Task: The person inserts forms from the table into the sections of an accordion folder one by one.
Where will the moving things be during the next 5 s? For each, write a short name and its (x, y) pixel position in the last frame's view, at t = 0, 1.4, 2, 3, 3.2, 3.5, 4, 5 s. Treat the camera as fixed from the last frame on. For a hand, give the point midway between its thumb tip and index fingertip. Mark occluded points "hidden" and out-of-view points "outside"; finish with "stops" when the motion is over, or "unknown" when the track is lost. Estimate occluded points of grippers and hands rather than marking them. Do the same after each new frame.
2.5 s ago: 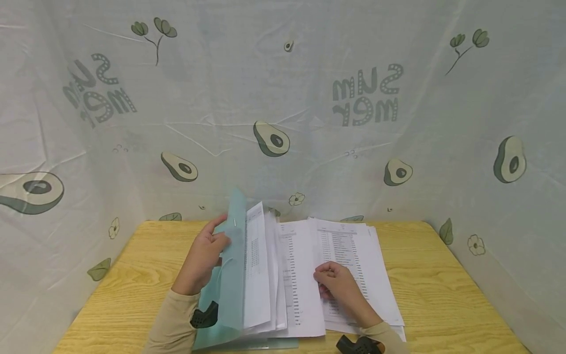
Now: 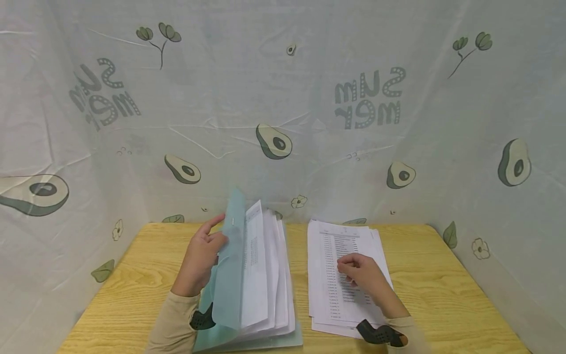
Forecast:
right hand: (342, 265) (383, 272) (384, 270) (377, 257) (377, 259) (372, 260) (378, 257) (374, 260)

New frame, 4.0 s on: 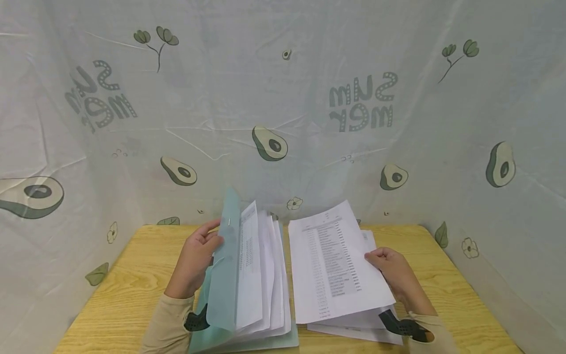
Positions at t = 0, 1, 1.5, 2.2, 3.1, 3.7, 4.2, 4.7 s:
printed paper form: (335, 264) (334, 268) (333, 266) (326, 270) (327, 267) (329, 273) stops
right hand: (372, 257) (368, 260) (367, 260) (360, 262) (360, 258) (364, 268) (368, 273) (368, 270)

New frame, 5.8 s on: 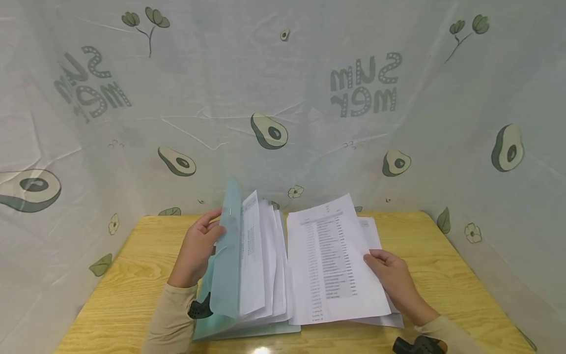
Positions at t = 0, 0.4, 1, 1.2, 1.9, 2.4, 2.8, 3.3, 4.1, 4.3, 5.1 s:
printed paper form: (333, 261) (331, 258) (331, 256) (329, 255) (327, 256) (327, 256) (323, 257) (310, 258) (302, 262) (298, 264) (298, 270)
right hand: (370, 254) (368, 253) (369, 251) (368, 251) (365, 251) (365, 252) (361, 252) (345, 252) (332, 258) (324, 259) (312, 269)

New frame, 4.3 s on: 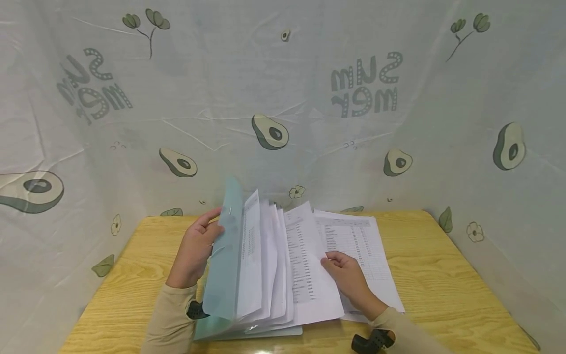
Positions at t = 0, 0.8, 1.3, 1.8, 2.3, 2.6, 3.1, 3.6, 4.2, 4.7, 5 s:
printed paper form: (352, 252) (352, 252) (352, 252) (352, 252) (352, 252) (352, 252) (352, 252) (352, 252) (346, 262) (340, 263) (338, 264)
right hand: (326, 259) (314, 268) (304, 271) (298, 272) (323, 256) (348, 246) (360, 248) (378, 250) (383, 261) (382, 259) (377, 262)

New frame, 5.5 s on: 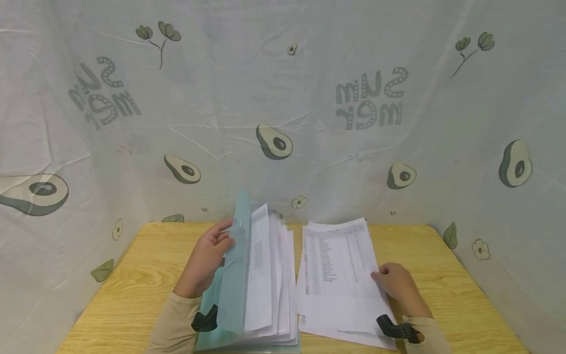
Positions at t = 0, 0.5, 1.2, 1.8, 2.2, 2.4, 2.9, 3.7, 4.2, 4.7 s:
printed paper form: (339, 272) (341, 268) (342, 249) (340, 245) (339, 244) (339, 242) (335, 241) (335, 238) (310, 248) (289, 261)
right hand: (381, 275) (384, 261) (384, 249) (381, 245) (381, 244) (381, 243) (378, 242) (379, 238) (355, 243) (332, 251)

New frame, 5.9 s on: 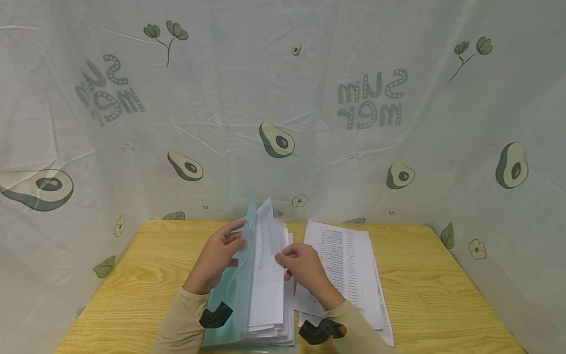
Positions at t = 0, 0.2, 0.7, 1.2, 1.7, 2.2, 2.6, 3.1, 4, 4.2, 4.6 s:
printed paper form: (339, 272) (339, 272) (339, 272) (339, 272) (339, 272) (339, 272) (339, 272) (335, 269) (332, 262) (333, 259) (337, 248)
left hand: (252, 231) (251, 231) (249, 230) (245, 226) (239, 223) stops
right hand: (282, 258) (279, 259) (281, 259) (320, 255) (348, 254) (365, 261) (374, 264) (375, 268) (366, 263) (367, 254) (369, 243)

